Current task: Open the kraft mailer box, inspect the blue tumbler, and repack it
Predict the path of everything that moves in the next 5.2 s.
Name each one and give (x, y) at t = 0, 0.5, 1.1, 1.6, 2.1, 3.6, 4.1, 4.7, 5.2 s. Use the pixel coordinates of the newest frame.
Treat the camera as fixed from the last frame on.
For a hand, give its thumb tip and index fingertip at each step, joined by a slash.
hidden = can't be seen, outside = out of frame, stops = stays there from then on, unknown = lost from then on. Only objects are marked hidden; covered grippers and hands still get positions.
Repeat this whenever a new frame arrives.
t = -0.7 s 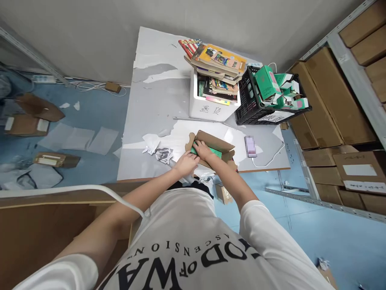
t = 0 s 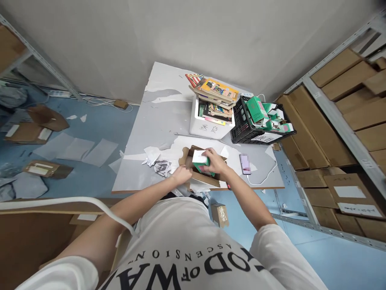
kraft mailer box: (201, 167) (198, 140) stops
green and white product box: (202, 162) (219, 165) (204, 169) (206, 171) (205, 171) (210, 171) (210, 172) stops
left hand: (188, 173)/(190, 173) (184, 150)/(187, 150) (201, 181)/(201, 159) (207, 178)/(203, 165) (206, 178)/(200, 162) (210, 177)/(212, 169) (209, 179)/(206, 172) (208, 178)/(207, 163) (208, 179)/(205, 165)
right hand: (204, 167)/(202, 156) (224, 173)/(230, 164) (206, 178)/(207, 168) (209, 178)/(207, 165) (211, 178)/(207, 166) (213, 173)/(211, 164) (212, 174)/(211, 165) (210, 172)/(209, 169) (211, 172)/(210, 169)

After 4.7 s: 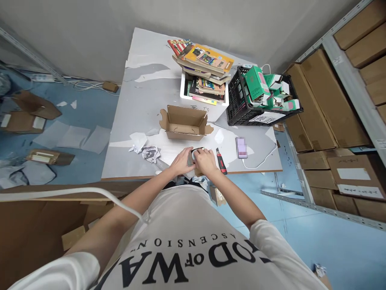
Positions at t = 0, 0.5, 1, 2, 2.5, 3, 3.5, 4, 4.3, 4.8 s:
green and white product box: (194, 159) (195, 158) (194, 158) (196, 158) (196, 154) (198, 159) (200, 166) stops
light blue tumbler: hidden (194, 155) (193, 156) (194, 157) (214, 142) (201, 135) (204, 137) (207, 138) (204, 137) (204, 134)
left hand: (195, 165)/(194, 148) (196, 165)/(192, 151) (196, 165)/(192, 151) (197, 163)/(194, 149) (199, 166)/(191, 145) (204, 167)/(193, 142) (203, 166)/(198, 146) (191, 157)/(195, 149) (199, 163)/(191, 154) (187, 151)/(202, 154)
right hand: (196, 159)/(195, 155) (197, 158)/(197, 155) (196, 159)/(195, 157) (196, 161)/(193, 148) (232, 153)/(233, 146) (211, 152)/(198, 152) (227, 137)/(219, 127) (223, 118)/(212, 109) (215, 117)/(212, 112) (225, 112)/(215, 106)

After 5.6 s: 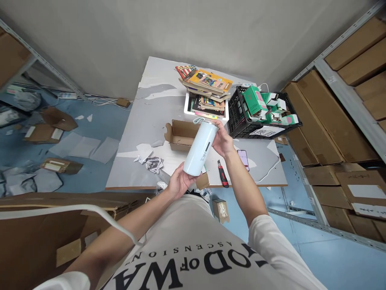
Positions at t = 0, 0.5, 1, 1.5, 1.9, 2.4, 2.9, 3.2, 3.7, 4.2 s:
green and white product box: (201, 177) (201, 177) (201, 177) (201, 177) (201, 177) (201, 177) (201, 177) (201, 177) (201, 177) (200, 168)
light blue tumbler: (201, 148) (199, 149) (200, 154) (199, 155) (199, 156) (199, 155) (204, 149) (220, 140) (230, 146) hidden
left hand: (186, 166)/(191, 163) (188, 170)/(186, 164) (182, 167)/(191, 167) (180, 166)/(192, 168) (179, 167)/(192, 168) (181, 167)/(193, 169) (177, 164)/(192, 167) (183, 165)/(183, 160) (194, 185)/(190, 158) (201, 177)/(197, 160)
right hand: (219, 129)/(211, 124) (212, 132)/(211, 125) (219, 139)/(215, 134) (212, 143)/(212, 135) (212, 145)/(212, 136) (209, 145)/(212, 134) (215, 137)/(219, 127) (236, 133)/(242, 126) (247, 143)/(251, 138) unknown

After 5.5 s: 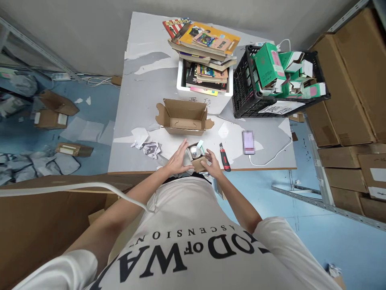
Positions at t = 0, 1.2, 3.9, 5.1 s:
kraft mailer box: (185, 117) (185, 117) (185, 117) (191, 145)
left hand: (195, 168)/(189, 144) (192, 161)/(187, 146) (167, 141)/(160, 134) (167, 154)/(169, 148)
right hand: (202, 161)/(207, 149) (194, 150)/(190, 142) unknown

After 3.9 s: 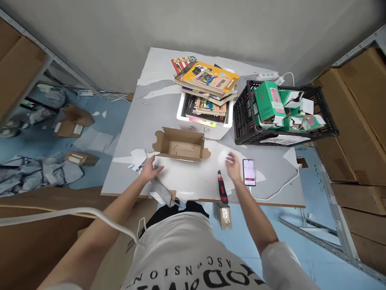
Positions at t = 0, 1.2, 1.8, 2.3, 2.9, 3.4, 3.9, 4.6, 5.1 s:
kraft mailer box: (182, 145) (185, 174) (181, 183) (184, 171) (177, 173) (176, 175) (172, 173) (175, 173) (177, 174)
red and black utility knife: (222, 187) (222, 187) (222, 187) (222, 187) (222, 187) (221, 177) (167, 171) (203, 180) (232, 176)
left hand: (163, 167)/(157, 158) (161, 181)/(165, 172) (164, 189)/(161, 178) (172, 172)/(165, 168) (166, 174)/(157, 165) (167, 186)/(173, 181) stops

